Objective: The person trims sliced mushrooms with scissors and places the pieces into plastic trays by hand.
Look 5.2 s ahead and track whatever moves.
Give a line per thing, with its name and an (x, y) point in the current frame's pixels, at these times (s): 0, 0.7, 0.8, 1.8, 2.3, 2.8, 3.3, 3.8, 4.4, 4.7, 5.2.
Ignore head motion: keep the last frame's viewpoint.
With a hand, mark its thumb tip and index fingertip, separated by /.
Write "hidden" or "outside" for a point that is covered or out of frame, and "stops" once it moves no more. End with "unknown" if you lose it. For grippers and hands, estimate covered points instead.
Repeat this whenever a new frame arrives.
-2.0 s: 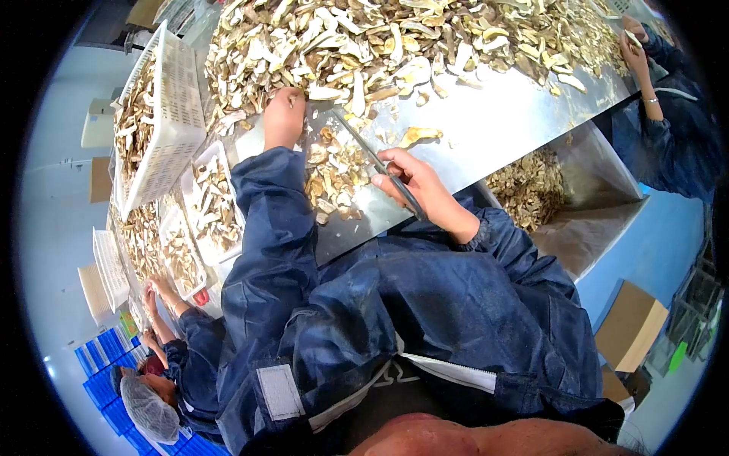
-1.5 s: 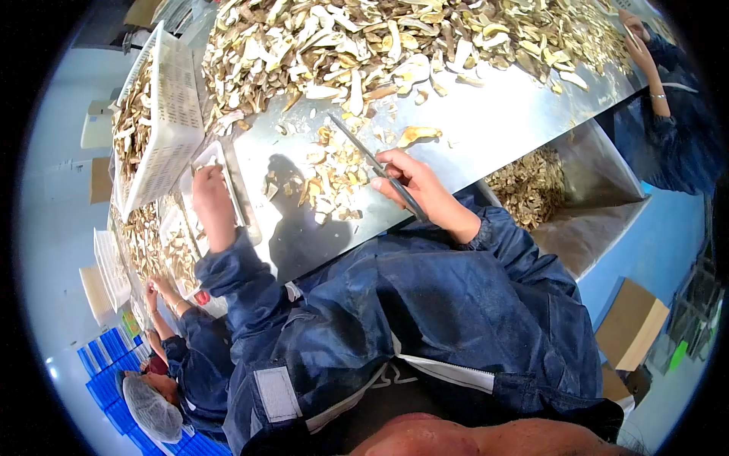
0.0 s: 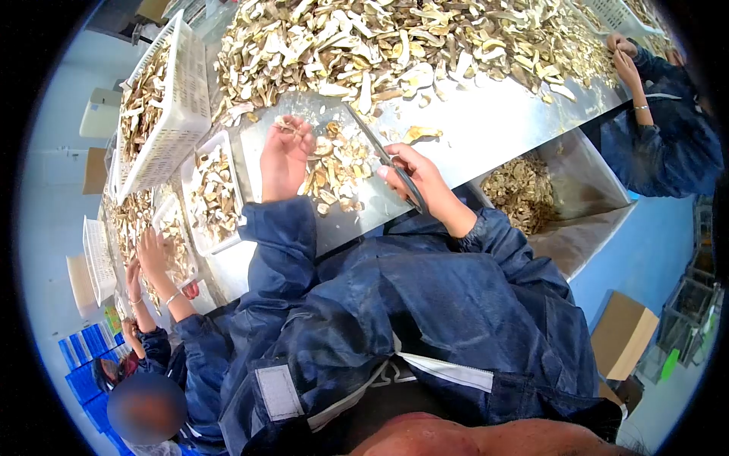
black scissors: (387, 161) (387, 160) (386, 160) (356, 183) (361, 186) (367, 186) (380, 173) (389, 155) (386, 159) (385, 159) (358, 171)
white mushroom slice: (286, 125) (301, 108) (291, 119) (297, 157) (301, 165) (300, 173) (289, 171) (298, 114) hidden hidden hidden
small pale mushroom piece: hidden hidden hidden hidden hidden hidden hidden hidden hidden (298, 124) (296, 150)
left hand: (292, 129)/(291, 117) (297, 111)/(296, 111) (285, 121)/(289, 115) (286, 150)/(297, 155) (290, 150)/(298, 157) (304, 161)/(306, 162) (287, 160)/(292, 149) (306, 115)/(299, 114) (303, 119)/(296, 114) (304, 128)/(298, 120) (302, 149)/(294, 137)
right hand: (380, 172)/(382, 159) (382, 173)/(381, 160) (382, 173)/(381, 160) (351, 201)/(353, 179) (354, 202)/(356, 186) (358, 200)/(362, 182) (369, 185)/(372, 166) (384, 167)/(383, 157) (380, 169)/(380, 159) (377, 170)/(379, 160) (350, 189)/(356, 169)

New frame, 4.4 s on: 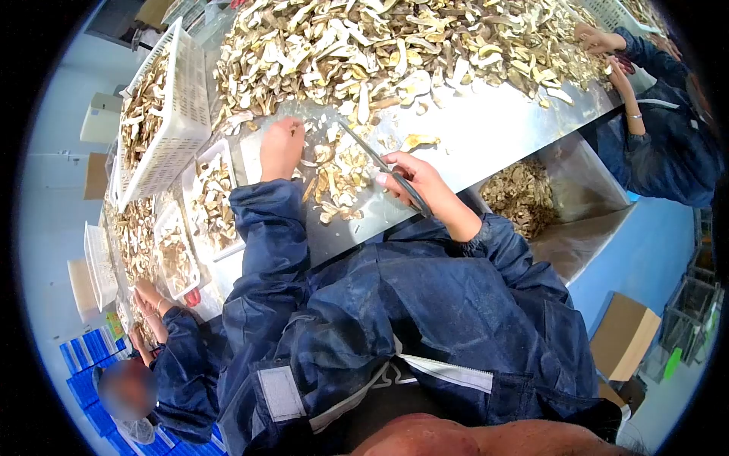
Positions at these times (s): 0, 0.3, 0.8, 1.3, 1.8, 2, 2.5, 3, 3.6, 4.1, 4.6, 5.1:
black scissors: (384, 168) (383, 168) (357, 180) (317, 200) (318, 200) (326, 200) (388, 157) (407, 147) (403, 152) (368, 195) stops
small pale mushroom piece: hidden (297, 133) (295, 159) (271, 189) (280, 198) (292, 198) (204, 200) hidden hidden hidden hidden hidden
long white mushroom slice: (363, 104) (363, 104) (363, 104) (363, 104) (363, 104) (363, 104) (363, 104) (363, 95) (321, 126) (298, 168) (315, 181) (314, 193)
left hand: (302, 128)/(295, 123) (303, 137)/(297, 129) (301, 158)/(293, 147) (278, 189)/(269, 176) (276, 189)/(279, 186) (288, 185)/(288, 185) (219, 199)/(207, 189) (361, 110)/(349, 108) (322, 132)/(326, 120) (307, 173)/(295, 167) (291, 175)/(302, 169) (315, 178)/(317, 178)
right hand: (378, 178)/(378, 167) (376, 179)/(377, 169) (349, 199)/(354, 178) (317, 220)/(320, 197) (317, 222)/(321, 197) (324, 220)/(328, 194) (375, 166)/(380, 153) (395, 160)/(399, 146) (394, 165)/(396, 154) (362, 213)/(362, 198) (356, 215)/(359, 198) (365, 212)/(369, 193)

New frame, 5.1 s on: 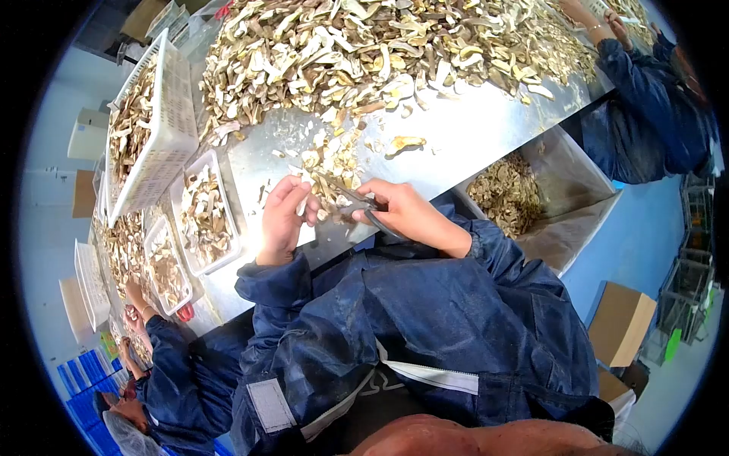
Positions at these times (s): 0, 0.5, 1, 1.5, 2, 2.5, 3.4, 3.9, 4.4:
black scissors: (357, 202) (410, 149) stops
small yellowish mushroom piece: hidden (324, 112) (303, 129) (292, 137) (273, 144) (279, 148) (285, 156) hidden hidden
left hand: (305, 183)/(307, 183) (330, 116)/(323, 114) (301, 136)/(298, 129) (289, 137)/(290, 137) (274, 149)/(273, 147) (276, 154)/(275, 149) (283, 161)/(279, 153) (298, 154)/(290, 142) (312, 145)/(310, 139)
right hand: (356, 214)/(359, 195) (401, 160)/(402, 148) stops

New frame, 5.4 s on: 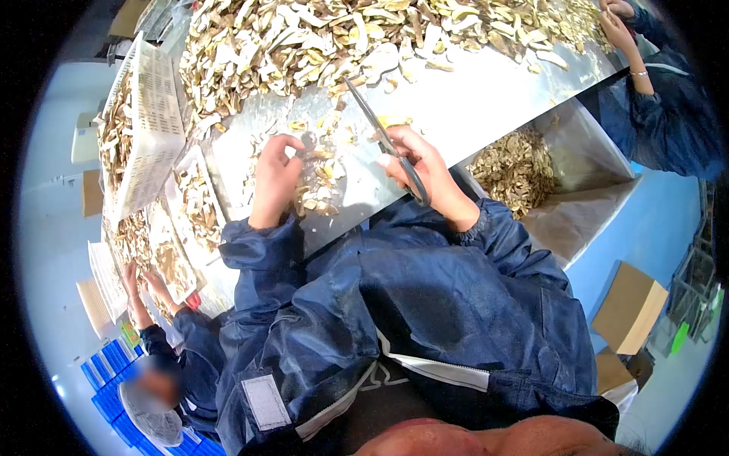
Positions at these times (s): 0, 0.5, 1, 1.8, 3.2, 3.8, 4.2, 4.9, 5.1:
black scissors: (387, 142) (385, 140) (386, 141) (353, 181) (413, 118) stops
handful of mushroom slices: hidden hidden hidden hidden (317, 108) (308, 117) (340, 89) (332, 101) (330, 104)
left hand: (295, 157)/(297, 149) (313, 163)/(312, 153) (298, 154)/(301, 144) (302, 161)/(293, 166) (325, 98)/(323, 101) (306, 101)/(304, 98) (353, 72)/(341, 79) (353, 90)/(344, 86) (352, 91)/(345, 88)
right hand: (380, 160)/(377, 140) (376, 161)/(378, 139) (376, 159)/(375, 138) (353, 203)/(359, 178) (401, 130)/(405, 115) stops

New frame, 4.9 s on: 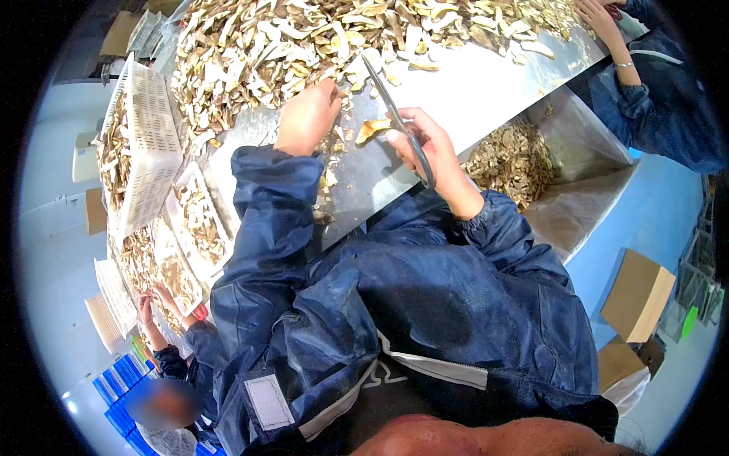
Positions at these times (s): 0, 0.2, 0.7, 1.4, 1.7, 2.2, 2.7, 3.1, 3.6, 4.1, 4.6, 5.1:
black scissors: (398, 121) (397, 121) (398, 121) (398, 120) (398, 123) (399, 123) (369, 128) (365, 130) (449, 93) stops
handful of mushroom slices: (317, 111) (315, 115) (308, 126) (314, 92) (294, 119) (314, 122) (334, 158) (335, 155) (328, 96) (328, 106) (319, 93) (351, 98)
left hand: (338, 98)/(329, 95) (337, 99)/(330, 96) (285, 107)/(302, 104) (321, 90)/(317, 78) (305, 115)/(304, 110) (323, 128)/(315, 111) (340, 165)/(337, 141) (331, 167)/(330, 148) (336, 97)/(331, 86) (330, 108)/(332, 86) (333, 82)/(331, 87) (353, 102)/(347, 95)

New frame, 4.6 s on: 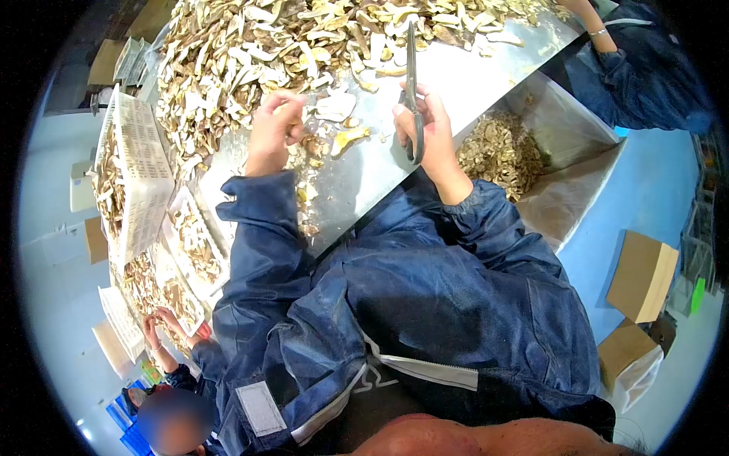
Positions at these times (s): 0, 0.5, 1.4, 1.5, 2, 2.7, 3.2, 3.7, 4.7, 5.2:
black scissors: (411, 99) (411, 96) (326, 187) (317, 186) (302, 206) (381, 120) (380, 118) (302, 192) (249, 212) (249, 212)
handful of mushroom slices: (289, 112) (322, 112) (295, 179) (292, 186) (269, 217) hidden hidden hidden hidden hidden
yellow-brown mushroom piece: hidden hidden hidden hidden hidden hidden hidden (175, 250) (222, 258) (231, 249)
left hand: (301, 100)/(300, 104) (323, 116)/(318, 110) (273, 165)/(280, 160) (273, 170)/(281, 164) (240, 201)/(250, 206) (172, 296)/(173, 290) (178, 289)/(178, 286) (181, 245)/(171, 244) (225, 264)/(219, 249) (231, 257)/(226, 240)
right hand: (393, 109)/(401, 88) (394, 109)/(400, 87) (320, 205)/(331, 173) (316, 206)/(325, 174) (305, 217)/(315, 199) (370, 121)/(369, 111) (370, 121)/(369, 111) (319, 204)/(316, 178) (220, 265)/(223, 260) (226, 252)/(232, 249)

